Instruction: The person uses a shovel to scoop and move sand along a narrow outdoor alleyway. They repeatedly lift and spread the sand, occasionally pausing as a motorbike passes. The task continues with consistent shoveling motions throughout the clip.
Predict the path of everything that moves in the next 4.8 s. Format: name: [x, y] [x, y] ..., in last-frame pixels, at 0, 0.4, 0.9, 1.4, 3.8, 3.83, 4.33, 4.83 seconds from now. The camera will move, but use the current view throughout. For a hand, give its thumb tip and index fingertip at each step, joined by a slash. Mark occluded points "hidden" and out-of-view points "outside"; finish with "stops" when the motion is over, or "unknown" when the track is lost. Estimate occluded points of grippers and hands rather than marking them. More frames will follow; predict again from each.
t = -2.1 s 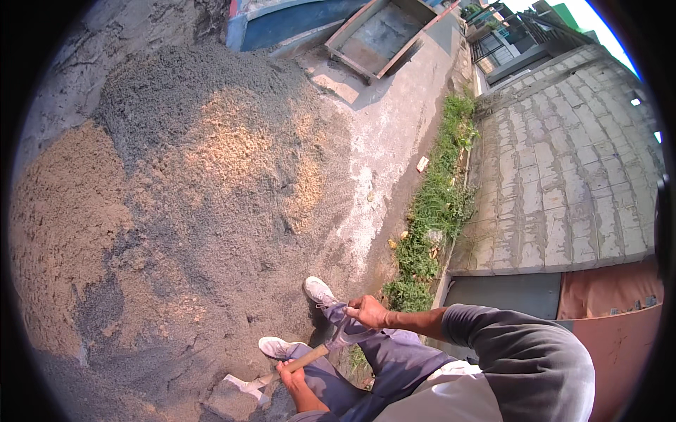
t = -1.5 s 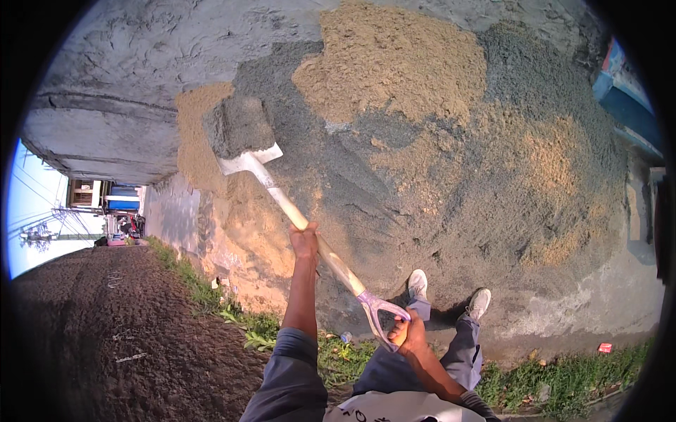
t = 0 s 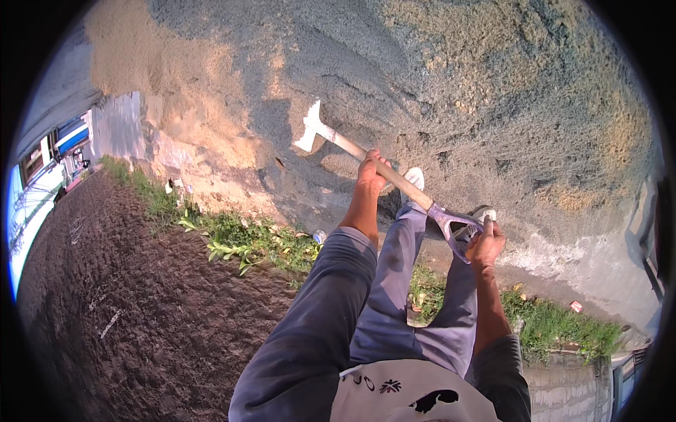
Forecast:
shovel with wooden shaft and purple D-grip: [364, 157] [365, 209] [396, 119] [424, 216] [546, 168] [567, 148] [516, 202] [462, 279]
left hand: [376, 150]/[375, 157] [376, 199]/[373, 204] [457, 181]/[433, 167] [454, 230]/[447, 231] [569, 211]/[557, 196] [586, 199]/[574, 181] [535, 215]/[524, 211] [464, 259]/[459, 266]
right hand: [489, 217]/[482, 226] [483, 279]/[475, 289] [487, 283]/[475, 296] [516, 312]/[505, 321] [521, 312]/[511, 322] [525, 305]/[516, 316] [538, 317]/[526, 324] [532, 390]/[518, 394]

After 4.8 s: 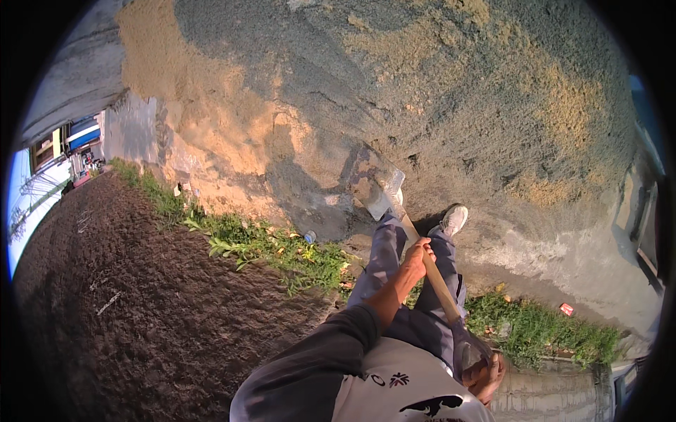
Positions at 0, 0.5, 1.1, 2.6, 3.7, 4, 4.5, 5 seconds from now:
shovel with wooden shaft and purple D-grip: [418, 245] [361, 175] [378, 189] [429, 213] [386, 197] [393, 205] [408, 221] [568, 139]
left hand: [427, 236]/[423, 243] [363, 160]/[358, 164] [380, 181]/[376, 185] [447, 216]/[441, 219] [390, 188]/[385, 193] [392, 194]/[386, 199] [407, 201]/[401, 205] [584, 174]/[575, 152]
right hand: [498, 353]/[484, 360] [410, 222]/[407, 234] [465, 238]/[459, 250] [509, 329]/[496, 329] [458, 250]/[452, 259] [468, 264]/[461, 272] [468, 321]/[455, 325] [497, 277]/[489, 280]

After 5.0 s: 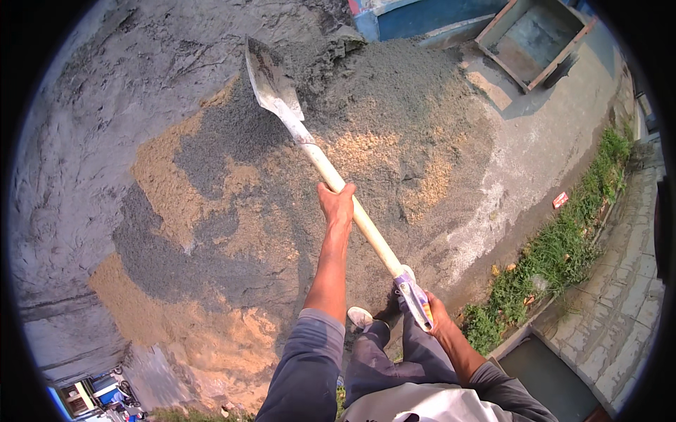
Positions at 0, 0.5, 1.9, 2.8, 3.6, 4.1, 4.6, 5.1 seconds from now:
shovel with wooden shaft and purple D-grip: [334, 180] [359, 320] [343, 335] [361, 244] [359, 330] [345, 324] [362, 343] [369, 217]
left hand: [353, 185]/[337, 184] [373, 310]/[375, 314] [346, 329]/[348, 331] [381, 263]/[372, 261] [367, 322]/[367, 326] [346, 319]/[346, 322] [361, 334]/[361, 339] [389, 219]/[374, 220]
right hand: [427, 289]/[419, 298] [490, 326]/[486, 340] [410, 305]/[415, 314] [476, 301]/[470, 318] [420, 313]/[424, 323] [396, 287]/[402, 295] [468, 317]/[468, 331] [479, 292]/[474, 304]

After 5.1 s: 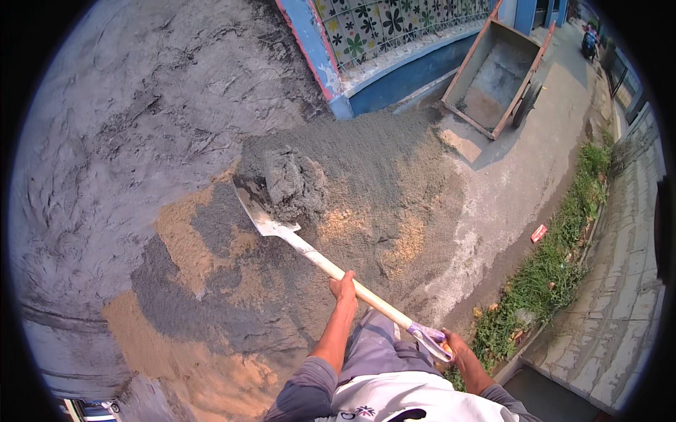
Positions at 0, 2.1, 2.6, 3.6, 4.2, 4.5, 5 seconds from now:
shovel with wooden shaft and purple D-grip: [338, 274] [454, 100] [439, 54] [413, 53] [415, 64] [413, 68] [425, 65]
left hand: [351, 274]/[342, 276] [426, 129]/[426, 133] [415, 82]/[422, 83] [414, 60]/[415, 64] [411, 74]/[413, 78] [409, 79]/[411, 84] [427, 79]/[431, 81]
right hand: [443, 329]/[439, 340] [488, 52]/[493, 63] [475, 27]/[464, 27] [438, 40]/[431, 41] [439, 42]/[431, 43] [439, 44]/[432, 45] [449, 51]/[441, 53]

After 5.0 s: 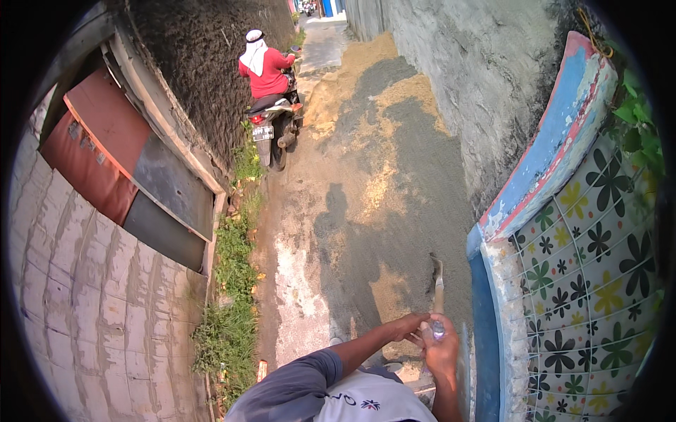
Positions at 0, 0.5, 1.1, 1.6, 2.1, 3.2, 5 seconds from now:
shovel with wooden shaft and purple D-grip: [438, 302] [406, 297] [404, 303] [408, 305] [374, 315] [334, 282] [273, 173]
left hand: [431, 311]/[433, 324] [394, 314]/[404, 328] [386, 305]/[393, 319] [387, 305]/[391, 322] [293, 305]/[300, 325] [243, 321]/[246, 322] [215, 209]/[218, 213]
right hand: [424, 326]/[431, 318] [412, 303]/[410, 299] [400, 291]/[395, 293] [420, 284]/[417, 288] [396, 298]/[393, 303] [369, 257]/[368, 261] [305, 168]/[304, 169]

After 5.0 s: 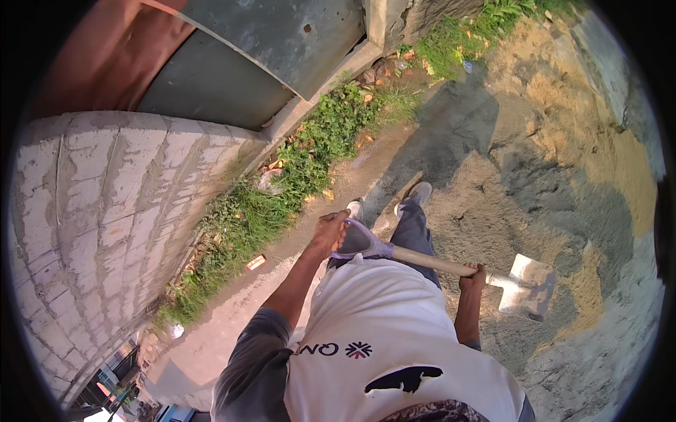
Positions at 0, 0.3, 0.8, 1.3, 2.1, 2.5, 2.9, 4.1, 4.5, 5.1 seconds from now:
shovel with wooden shaft and purple D-grip: [454, 268] [489, 199] [441, 146] [392, 139] [397, 125] [410, 100] [444, 96] [436, 114] [475, 103] [552, 184]
left hand: [348, 213]/[347, 225] [382, 176]/[383, 191] [352, 173]/[357, 184] [333, 179]/[344, 190] [335, 154]/[344, 163] [346, 100]/[350, 109] [393, 89]/[394, 95] [377, 105]/[381, 114] [440, 94]/[442, 102] [497, 133]/[492, 135]
right hand: [479, 263]/[476, 266] [506, 193]/[505, 196] [444, 143]/[443, 146] [386, 139]/[386, 143] [394, 122]/[393, 126] [410, 101]/[410, 103] [459, 101]/[459, 103] [435, 118]/[434, 120] [475, 110]/[474, 112] [562, 211]/[560, 212]

